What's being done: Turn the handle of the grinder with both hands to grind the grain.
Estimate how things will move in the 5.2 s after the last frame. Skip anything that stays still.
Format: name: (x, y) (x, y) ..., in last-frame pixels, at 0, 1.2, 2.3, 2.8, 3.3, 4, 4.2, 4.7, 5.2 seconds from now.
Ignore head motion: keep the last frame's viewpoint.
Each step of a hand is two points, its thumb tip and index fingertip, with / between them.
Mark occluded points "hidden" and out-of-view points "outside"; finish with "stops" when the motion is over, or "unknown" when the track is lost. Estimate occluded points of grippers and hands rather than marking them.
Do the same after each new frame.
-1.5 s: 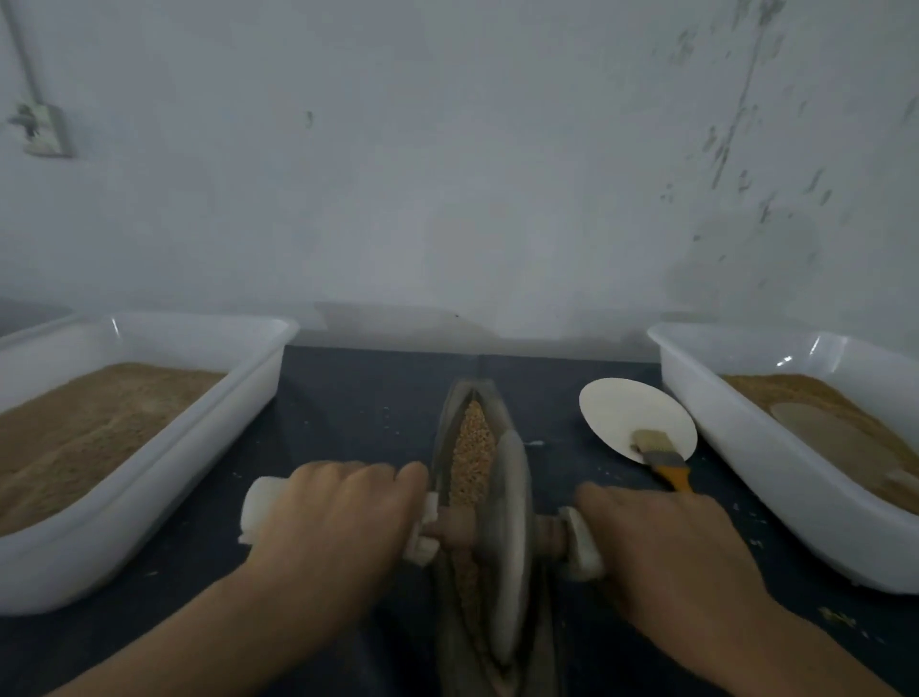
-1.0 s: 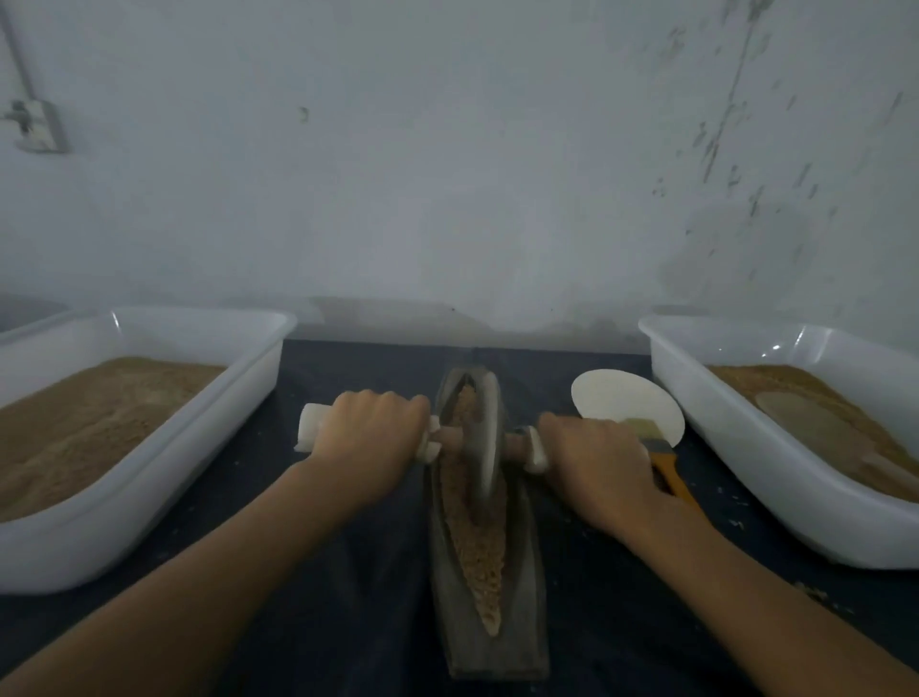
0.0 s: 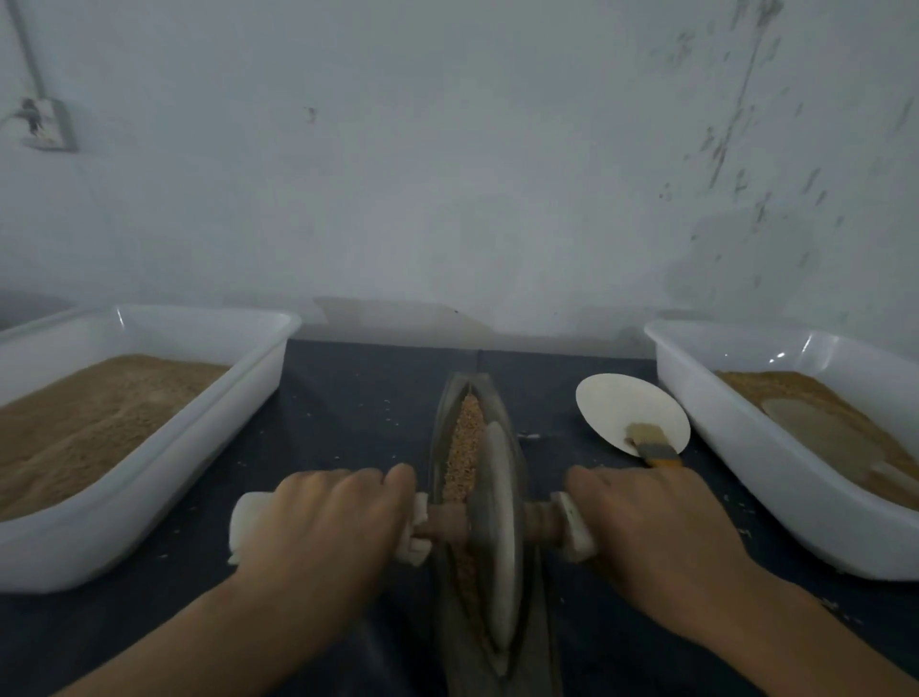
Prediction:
metal grinding wheel with two handles: (498, 527) (467, 429) (488, 513) (489, 468) (467, 415) (484, 435) (471, 419) (491, 470) (502, 523)
left hand: (398, 532)/(396, 506) (402, 441)/(395, 431) (393, 530)/(391, 509) (409, 467)/(407, 447) (405, 427)/(398, 415) (411, 427)/(411, 417) (410, 423)/(403, 412) (407, 461)/(409, 446) (398, 534)/(401, 502)
right hand: (599, 567)/(598, 531) (543, 423)/(537, 408) (555, 509)/(553, 489) (546, 488)/(553, 469) (536, 411)/(534, 402) (529, 437)/(540, 426) (525, 416)/(528, 405) (539, 483)/(556, 465) (605, 559)/(595, 527)

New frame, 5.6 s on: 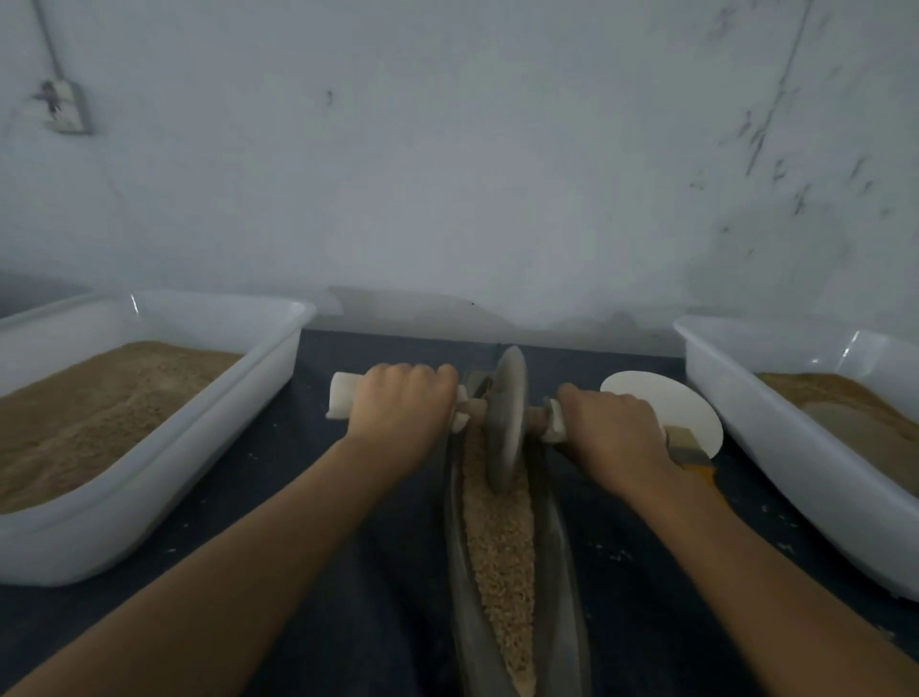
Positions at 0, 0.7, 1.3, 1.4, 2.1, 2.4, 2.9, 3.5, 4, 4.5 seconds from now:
metal grinding wheel with two handles: (507, 417) (499, 426) (519, 495) (508, 445) (523, 503) (507, 401) (514, 482) (498, 490) (482, 407) (501, 467)
left hand: (433, 398)/(439, 392) (421, 424)/(423, 415) (422, 493)/(423, 470) (429, 437)/(430, 420) (405, 526)/(421, 487) (433, 389)/(440, 377) (404, 493)/(420, 469) (426, 507)/(428, 479) (427, 416)/(423, 403) (395, 483)/(406, 459)
right hand: (549, 424)/(566, 408) (553, 432)/(564, 411) (610, 545)/(615, 512) (568, 460)/(583, 441) (592, 545)/(604, 505) (548, 418)/(563, 399) (584, 517)/(597, 489) (591, 514)/(589, 484) (557, 403)/(552, 395) (587, 493)/(588, 466)

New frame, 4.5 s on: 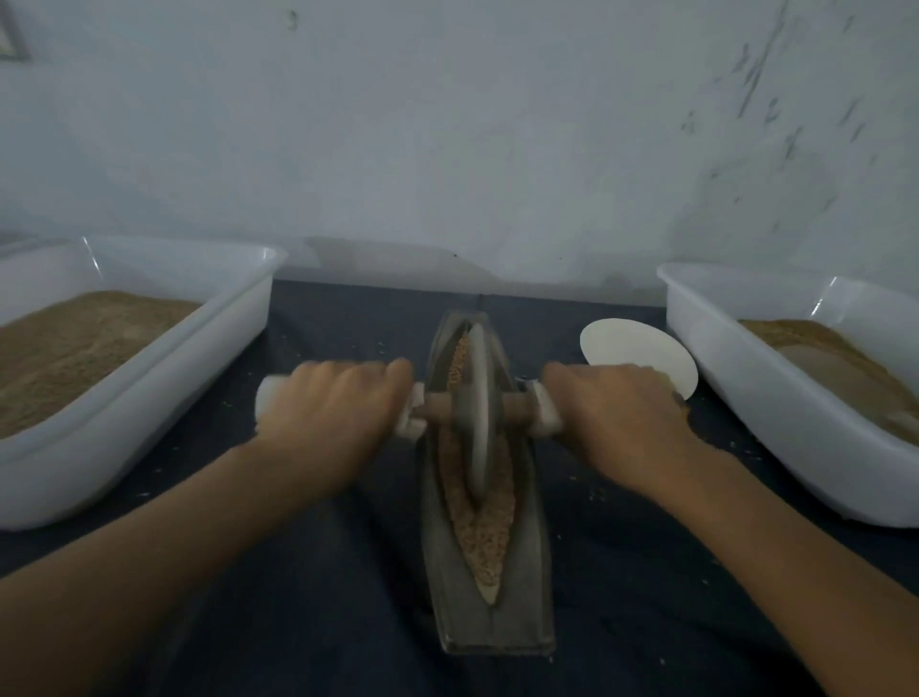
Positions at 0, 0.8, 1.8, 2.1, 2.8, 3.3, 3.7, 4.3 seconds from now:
metal grinding wheel with two handles: (478, 408) (474, 379) (454, 376) (507, 465) (496, 466) (469, 393) (486, 418) (491, 452)
left hand: (373, 426)/(381, 402) (386, 387)/(383, 367) (395, 388)/(380, 371) (328, 479)/(353, 450) (321, 494)/(335, 467) (382, 396)/(375, 377) (371, 421)/(372, 399) (352, 462)/(355, 437)
right hand: (563, 433)/(565, 406) (552, 386)/(559, 371) (544, 376)/(538, 356) (614, 533)/(610, 484) (620, 496)/(613, 469) (554, 399)/(560, 381) (579, 449)/(587, 428) (603, 485)/(609, 461)

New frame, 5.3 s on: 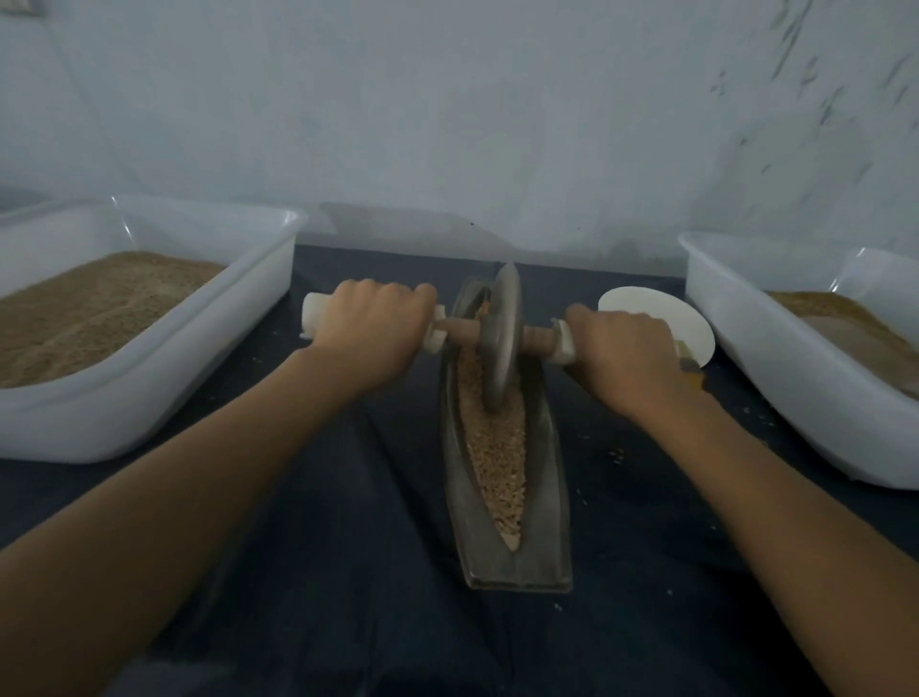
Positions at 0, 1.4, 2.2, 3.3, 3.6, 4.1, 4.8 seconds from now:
metal grinding wheel with two handles: (501, 336) (505, 385) (504, 367) (503, 318) (515, 418) (497, 304) (493, 315)
left hand: (411, 327)/(413, 312) (390, 387)/(384, 368) (399, 365)/(390, 345) (411, 303)/(410, 288) (358, 460)/(372, 411) (416, 299)/(412, 282) (422, 317)/(411, 302)
right hand: (563, 346)/(582, 336) (610, 410)/(621, 386) (594, 385)/(605, 369) (570, 329)/(584, 316) (637, 459)/(644, 419) (568, 310)/(575, 298) (566, 325)/(571, 310)

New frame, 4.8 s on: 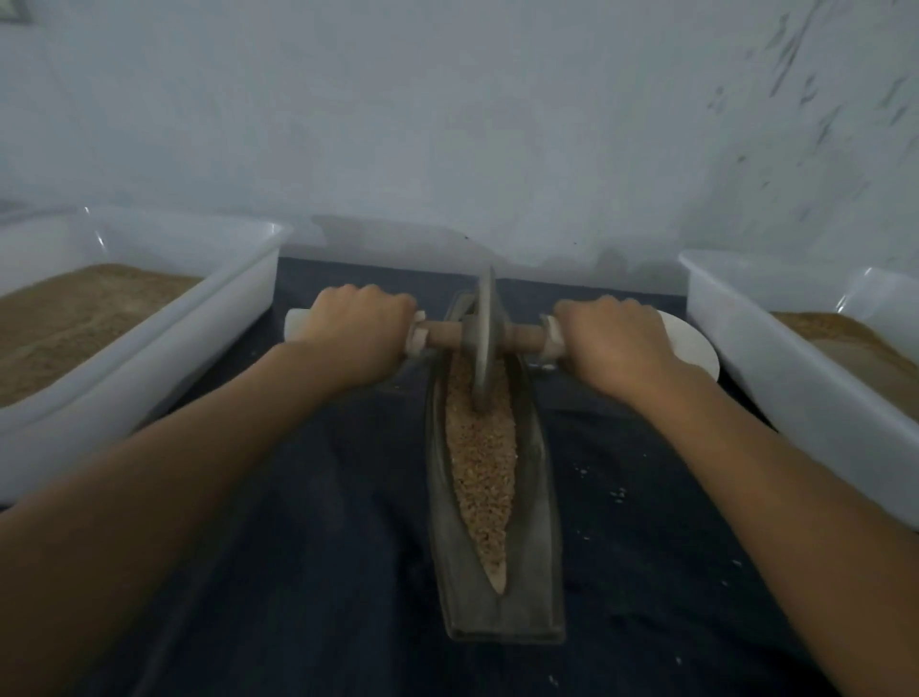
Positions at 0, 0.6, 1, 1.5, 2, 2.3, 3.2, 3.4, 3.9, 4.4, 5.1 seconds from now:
metal grinding wheel with two handles: (485, 336) (500, 412) (490, 358) (489, 379) (503, 423) (483, 383) (488, 348) (489, 387) (479, 348) (508, 456) (501, 456)
left hand: (409, 338)/(397, 322) (387, 406)/(383, 383) (404, 354)/(400, 333) (399, 371)/(389, 356) (379, 422)/(380, 398) (390, 385)/(383, 368) (397, 338)/(396, 324) (402, 377)/(390, 361) (406, 355)/(393, 337) (342, 477)/(359, 437) (356, 491)/(371, 445)
right hand: (563, 348)/(568, 332) (590, 436)/(606, 416) (565, 375)/(579, 363) (568, 385)/(579, 376) (600, 464)/(614, 434) (571, 389)/(586, 372) (557, 351)/(574, 339) (581, 406)/(587, 386) (567, 352)/(568, 333) (626, 514)/(633, 470) (651, 502)/(641, 468)

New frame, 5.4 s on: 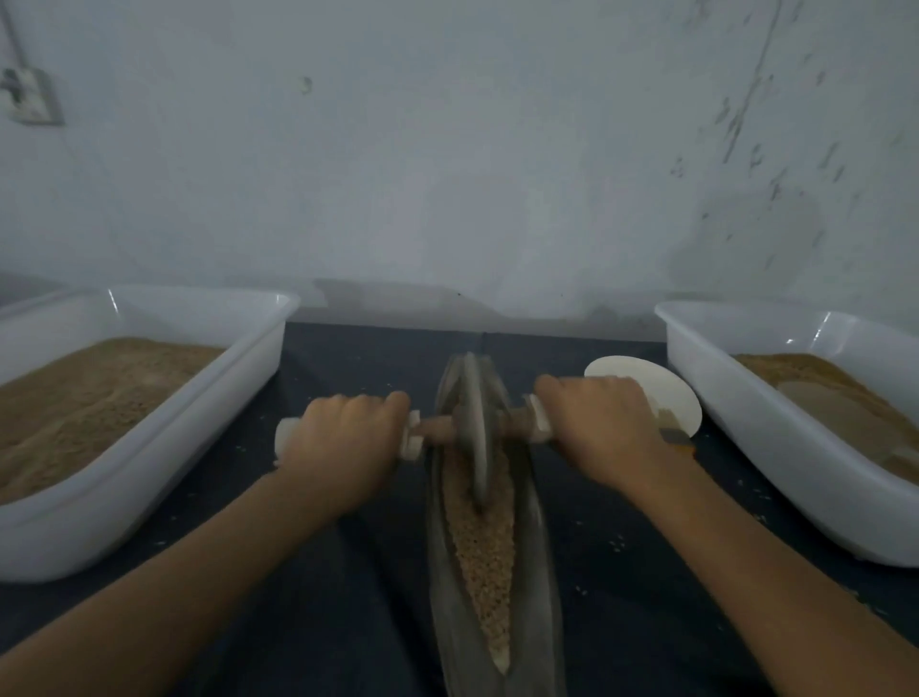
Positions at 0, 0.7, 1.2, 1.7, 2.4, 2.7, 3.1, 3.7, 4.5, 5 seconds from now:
metal grinding wheel with two handles: (475, 428) (484, 466) (491, 500) (483, 401) (478, 401) (481, 461) (488, 440) (492, 520) (515, 528) (483, 432)
left hand: (399, 438)/(392, 423) (391, 473)/(384, 454) (392, 527)/(392, 487) (408, 392)/(405, 377) (407, 405)/(398, 390) (395, 477)/(386, 451) (400, 434)/(396, 413) (393, 533)/(366, 517) (367, 576)/(365, 529) (396, 430)/(396, 409)
right hand: (551, 426)/(552, 405) (564, 473)/(570, 448) (610, 536)/(596, 495) (536, 407)/(550, 391) (543, 406)/(550, 387) (565, 484)/(563, 451) (553, 456)/(565, 438) (632, 543)/(617, 509) (574, 549)/(590, 514) (549, 451)/(553, 427)

